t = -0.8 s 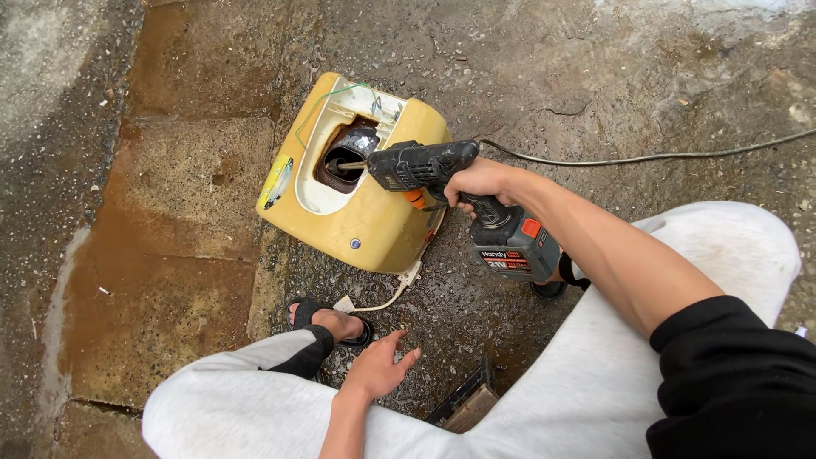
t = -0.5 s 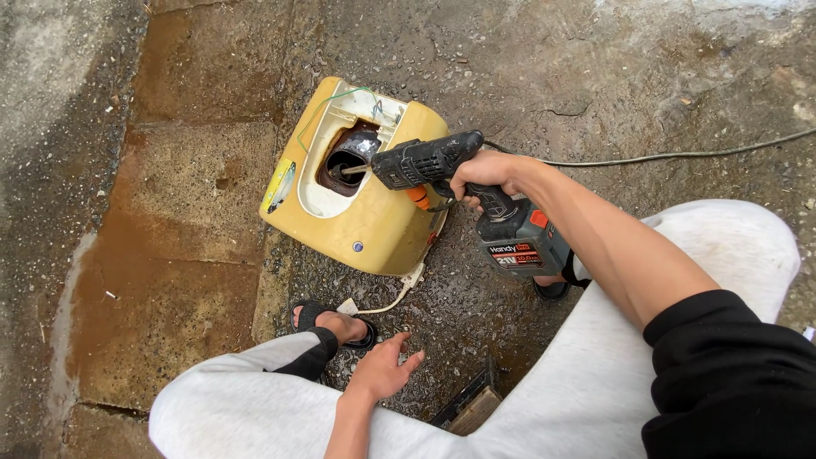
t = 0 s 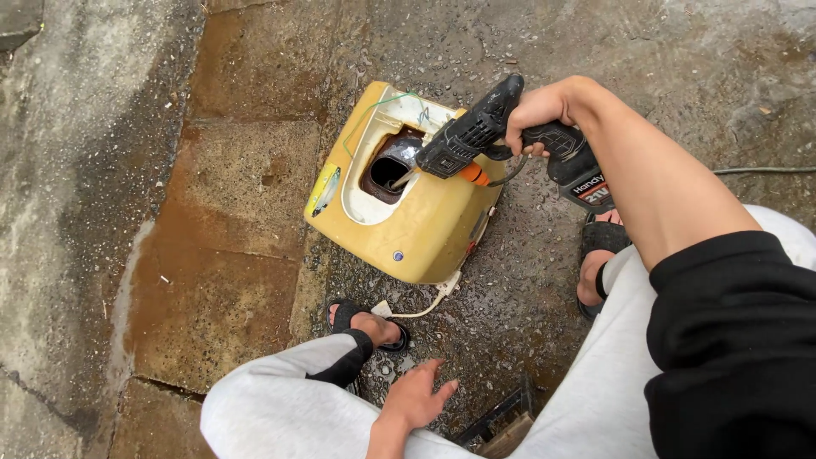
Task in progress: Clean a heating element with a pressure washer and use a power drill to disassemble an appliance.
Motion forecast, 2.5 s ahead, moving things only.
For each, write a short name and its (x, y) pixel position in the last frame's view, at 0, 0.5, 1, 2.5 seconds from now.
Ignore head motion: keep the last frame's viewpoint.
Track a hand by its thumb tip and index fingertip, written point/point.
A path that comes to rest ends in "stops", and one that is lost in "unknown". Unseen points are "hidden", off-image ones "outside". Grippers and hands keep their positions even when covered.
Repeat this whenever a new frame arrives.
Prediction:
black cordless pressure washer gun: (497, 134) (487, 116) (490, 128) (478, 239)
left hand: (457, 380)/(441, 360) (456, 374)/(440, 355) (463, 370)/(448, 351) (465, 365)/(448, 342)
right hand: (515, 153)/(521, 145) (504, 130)/(512, 121) (501, 147)/(513, 142) (476, 260)/(474, 255)

